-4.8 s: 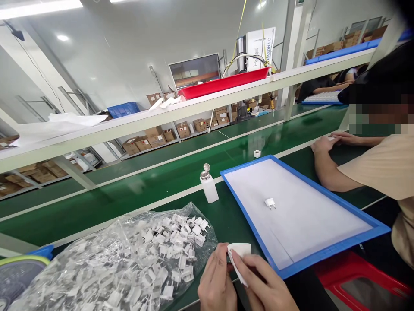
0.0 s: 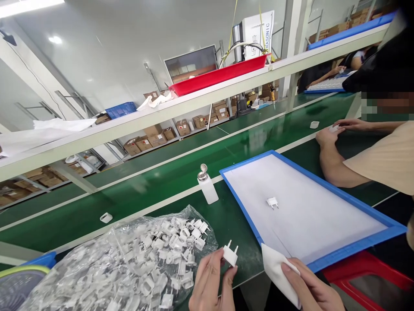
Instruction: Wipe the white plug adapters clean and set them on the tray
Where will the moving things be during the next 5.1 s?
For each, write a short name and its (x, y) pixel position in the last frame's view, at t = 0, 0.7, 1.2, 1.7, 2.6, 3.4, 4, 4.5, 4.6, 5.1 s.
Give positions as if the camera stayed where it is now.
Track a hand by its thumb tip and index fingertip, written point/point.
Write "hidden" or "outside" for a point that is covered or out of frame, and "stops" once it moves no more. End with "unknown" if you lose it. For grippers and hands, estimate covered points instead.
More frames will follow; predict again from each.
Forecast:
white wiping cloth: hidden hidden (269, 234) (260, 220) (258, 214) (253, 214) (256, 211) (257, 214) (258, 218) (238, 258)
white solvent bottle with metal flip lid: (208, 188) (208, 188) (208, 188) (214, 186) (221, 200) (220, 200) (223, 200) (212, 185) (211, 183) (214, 187)

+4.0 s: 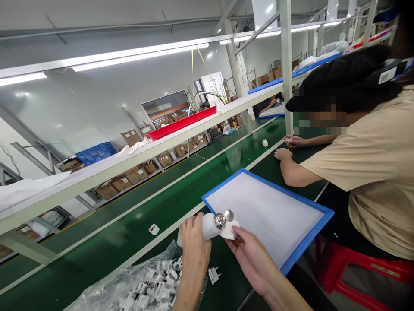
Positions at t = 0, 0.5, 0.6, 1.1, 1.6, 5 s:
white wiping cloth: (230, 230) (233, 232) (235, 236) (227, 287) (217, 276) hidden
white solvent bottle with metal flip lid: (206, 227) (196, 215) (195, 213) (199, 216) stops
white plug adapter: (213, 276) (213, 276) (213, 276) (213, 276) (212, 274) (156, 155)
left hand: (200, 240)/(204, 215) (201, 212)/(195, 209) (198, 210)/(195, 209) (199, 237)/(190, 228) (207, 287)/(215, 270) (163, 158)/(158, 153)
right hand: (233, 224)/(228, 220) (238, 228)/(237, 222) (240, 233)/(239, 227) (229, 278)/(225, 278) (225, 292)/(210, 273) (228, 213)/(227, 205)

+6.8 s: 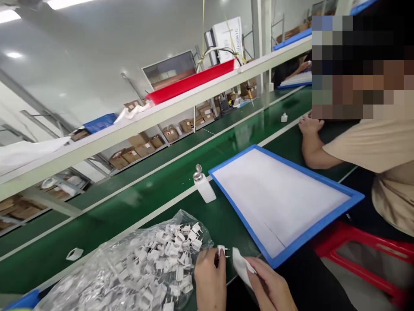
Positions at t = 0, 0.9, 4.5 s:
white wiping cloth: hidden (223, 254) (246, 257)
white plug adapter: (221, 251) (216, 250) (255, 176)
left hand: (218, 251)/(221, 254) (210, 258)/(220, 241) (221, 241)/(228, 245)

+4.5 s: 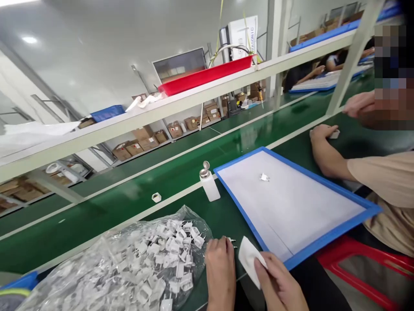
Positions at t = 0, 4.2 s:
white wiping cloth: (250, 259) (225, 223)
white plug adapter: (229, 244) (220, 248)
left hand: (224, 240)/(230, 246) (223, 252)/(225, 243)
right hand: (255, 262)/(247, 256) (233, 235)/(218, 228)

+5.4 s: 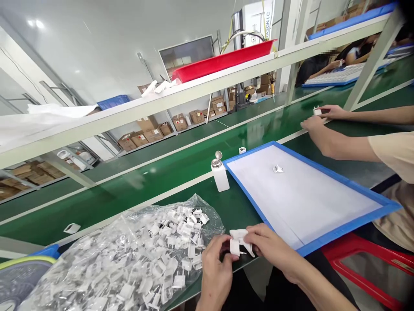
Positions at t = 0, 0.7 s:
white plug adapter: (235, 247) (217, 245)
left hand: (229, 255)/(234, 240) (214, 246)/(222, 241)
right hand: (243, 236)/(246, 247) (248, 245)/(240, 240)

